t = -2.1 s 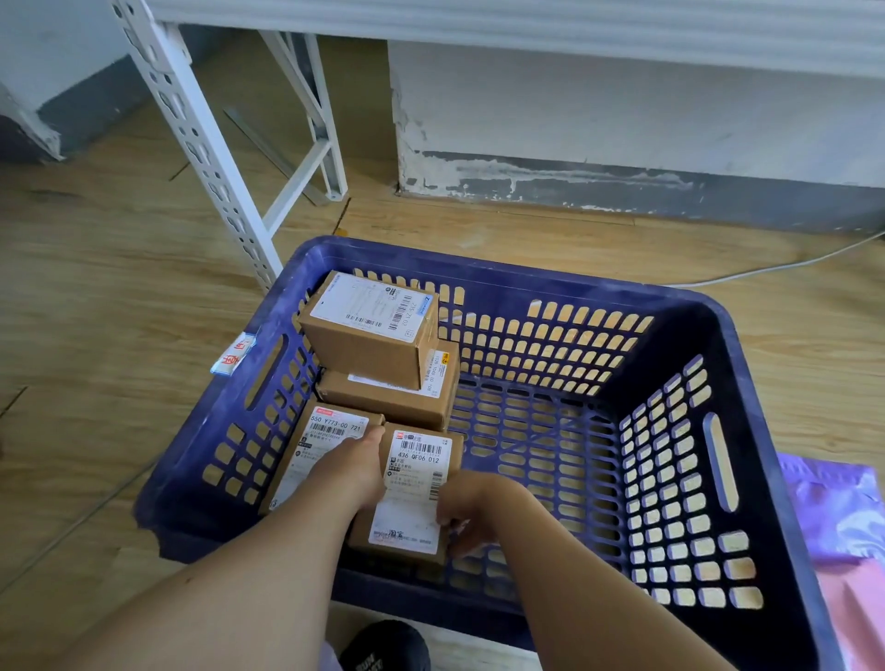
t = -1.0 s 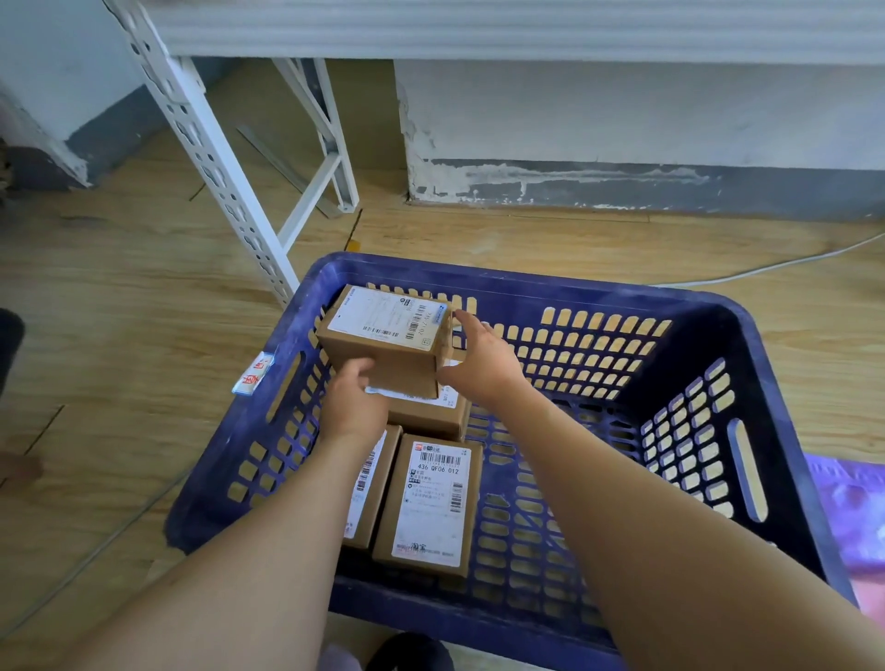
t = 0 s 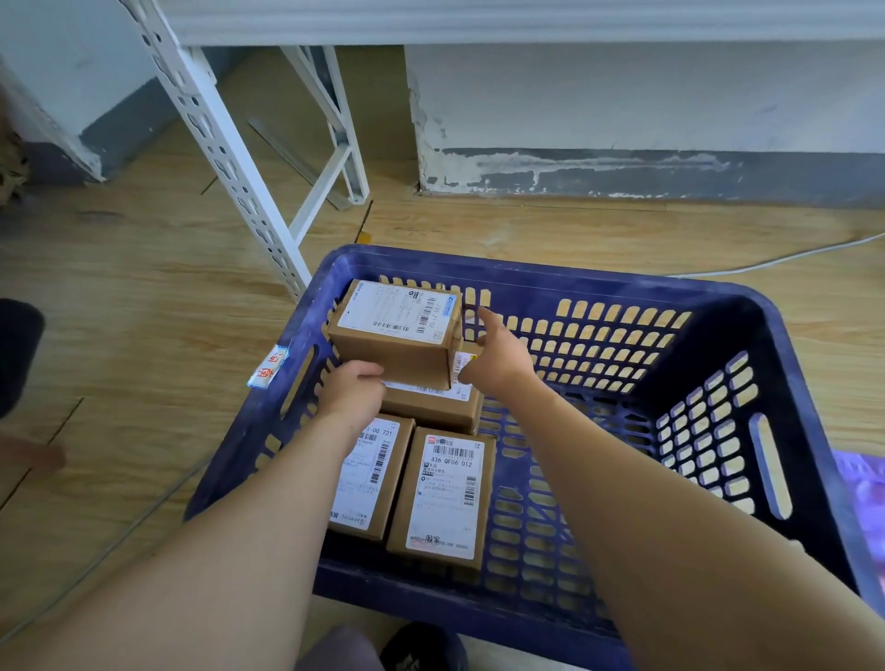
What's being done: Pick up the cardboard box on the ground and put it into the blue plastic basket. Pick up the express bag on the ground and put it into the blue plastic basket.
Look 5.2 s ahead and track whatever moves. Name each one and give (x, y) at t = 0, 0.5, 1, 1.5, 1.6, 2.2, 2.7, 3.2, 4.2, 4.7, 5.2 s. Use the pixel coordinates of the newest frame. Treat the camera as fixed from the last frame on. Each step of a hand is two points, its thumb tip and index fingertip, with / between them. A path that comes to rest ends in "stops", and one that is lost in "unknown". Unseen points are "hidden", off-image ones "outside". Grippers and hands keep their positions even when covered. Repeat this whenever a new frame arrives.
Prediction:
left hand: (377, 384)/(388, 363) (477, 365)/(489, 358) (648, 386)/(662, 384) outside outside outside outside outside outside outside outside
right hand: (466, 369)/(481, 304) (566, 378)/(554, 351) (737, 449)/(710, 414) outside outside outside outside outside outside outside unknown

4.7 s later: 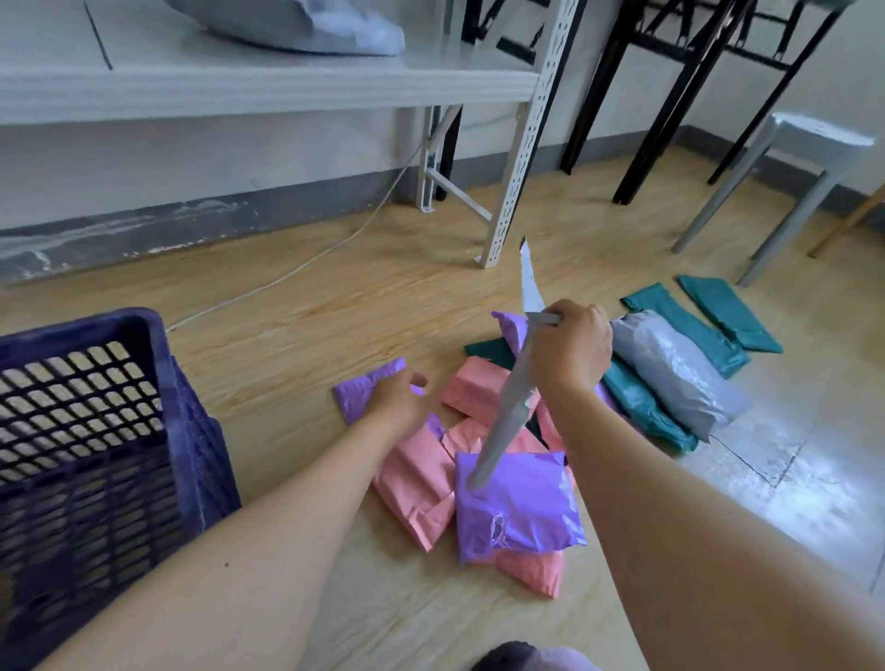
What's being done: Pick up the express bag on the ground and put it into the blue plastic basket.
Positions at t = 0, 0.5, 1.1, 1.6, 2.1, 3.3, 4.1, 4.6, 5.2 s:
flat gray express bag: (517, 374) (389, 320) (248, 277) outside outside (64, 532) (75, 544) (115, 538) (109, 535)
left hand: (434, 397)/(421, 382) (364, 361)/(381, 393) (109, 316)/(126, 329) outside outside outside outside (84, 614)/(101, 548) (80, 598)/(89, 546)
right hand: (554, 325)/(544, 310) (460, 287)/(442, 268) (361, 310)/(366, 325) (108, 329)/(129, 306) (48, 434)/(61, 429) (161, 493)/(171, 481) (120, 517)/(109, 501) (184, 549)/(192, 523) (167, 537)/(175, 523)

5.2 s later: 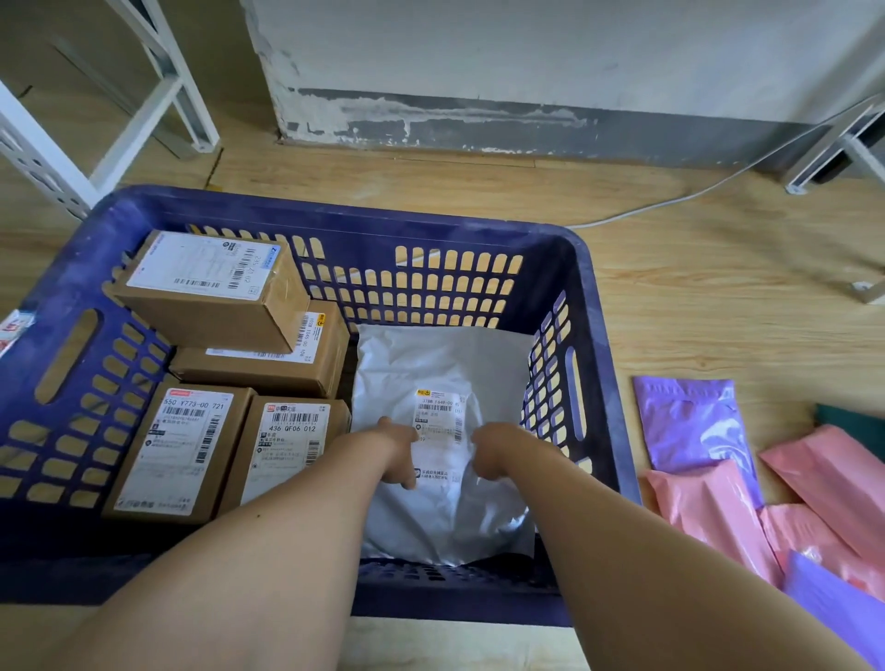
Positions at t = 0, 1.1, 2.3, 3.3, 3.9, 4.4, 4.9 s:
flat gray express bag: (440, 436) (448, 461) stops
purple express bag with orange writing: (839, 606) (839, 606) (839, 606) (839, 606) (839, 606) (839, 606) (835, 666)
left hand: (412, 482)/(413, 429) (534, 355)/(536, 317) outside outside outside outside outside
right hand: (483, 467)/(477, 448) (653, 350)/(586, 320) outside outside outside outside outside

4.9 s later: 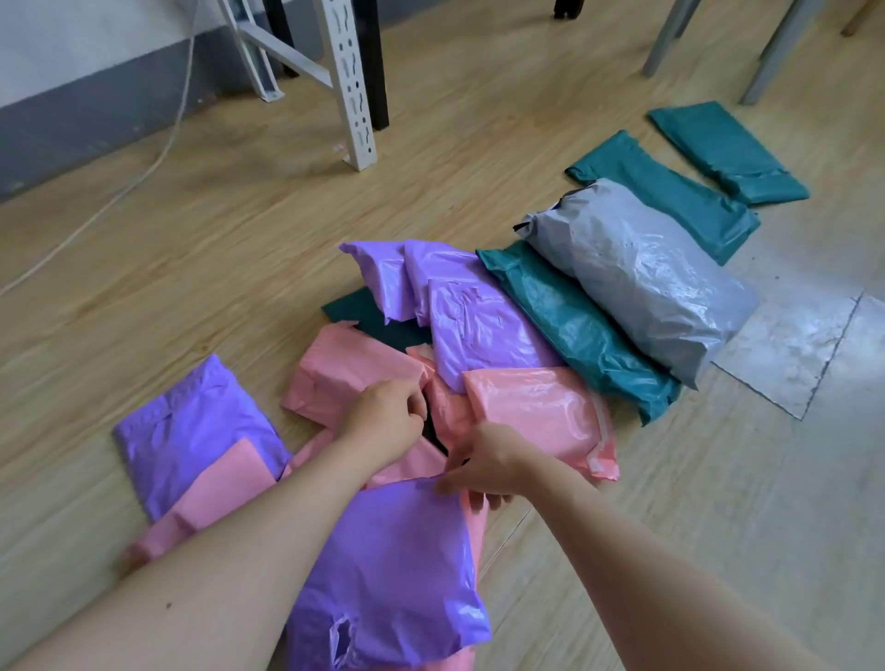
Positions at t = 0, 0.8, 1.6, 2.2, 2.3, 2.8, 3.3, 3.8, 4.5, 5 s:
purple express bag with orange writing: (391, 570) (302, 515) hidden hidden hidden outside outside outside outside outside
left hand: (404, 417)/(422, 421) (181, 422)/(204, 469) unknown
right hand: (442, 487)/(450, 494) (283, 490)/(257, 496) unknown

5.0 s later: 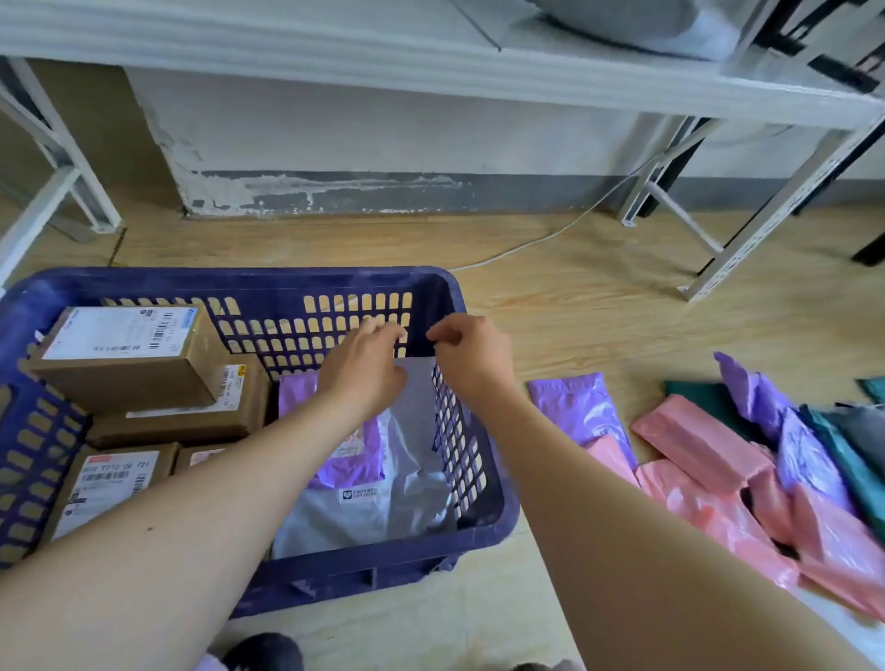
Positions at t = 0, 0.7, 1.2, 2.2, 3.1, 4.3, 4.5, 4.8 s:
pink express bag: (611, 461) (611, 461) (611, 498) (619, 477) (563, 342) (397, 347) (404, 312) (403, 281)
left hand: (394, 361)/(400, 326) (607, 413)/(618, 387) (586, 513)/(599, 470) (595, 512)/(611, 448) (570, 286)/(566, 303) (380, 284)/(388, 235) (322, 264)/(236, 197) (338, 286)/(310, 312)
right hand: (452, 345)/(427, 332) (657, 448)/(631, 430) (643, 561)/(646, 551) (659, 502)/(672, 504) (721, 325)/(729, 332) (482, 337)/(481, 336) (486, 348)/(478, 339) (475, 349)/(466, 338)

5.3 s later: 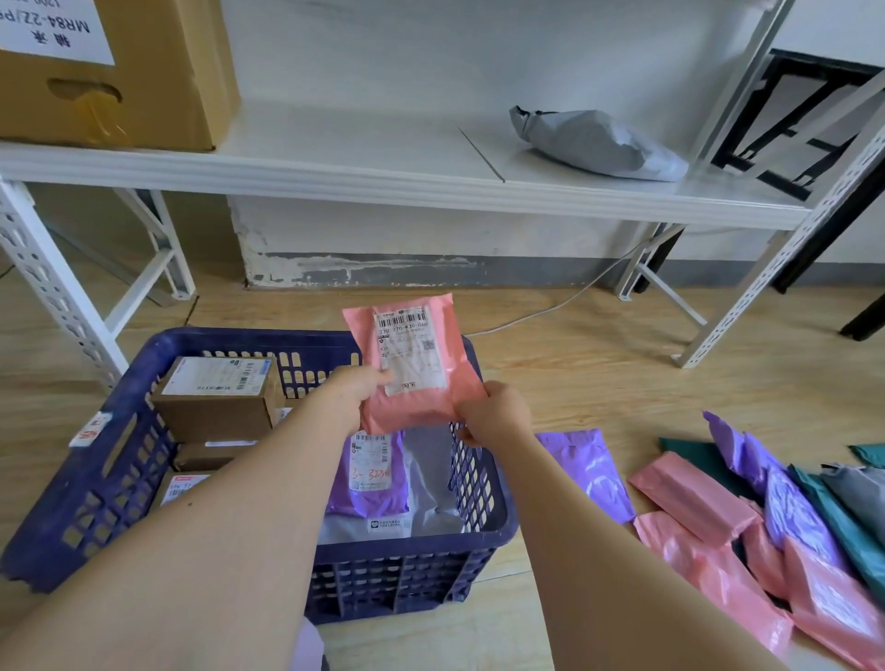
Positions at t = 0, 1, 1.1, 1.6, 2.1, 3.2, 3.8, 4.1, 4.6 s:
pink express bag: (412, 362) (415, 438) (414, 441) (418, 455) (418, 464) (424, 455) stops
left hand: (398, 378)/(392, 386) (384, 457)/(390, 455) (385, 463)/(388, 457) (387, 479)/(397, 453) (390, 485)/(392, 451) (395, 427)/(398, 406) (476, 382)/(483, 357) (551, 396)/(560, 373) (636, 491)/(646, 470)
right hand: (463, 404)/(460, 407) (450, 444)/(443, 442) (447, 441)/(442, 423) (432, 472)/(408, 435) (414, 498)/(427, 437) (437, 411)/(420, 392) (525, 380)/(502, 366) (598, 405)/(574, 392) (708, 541)/(686, 522)

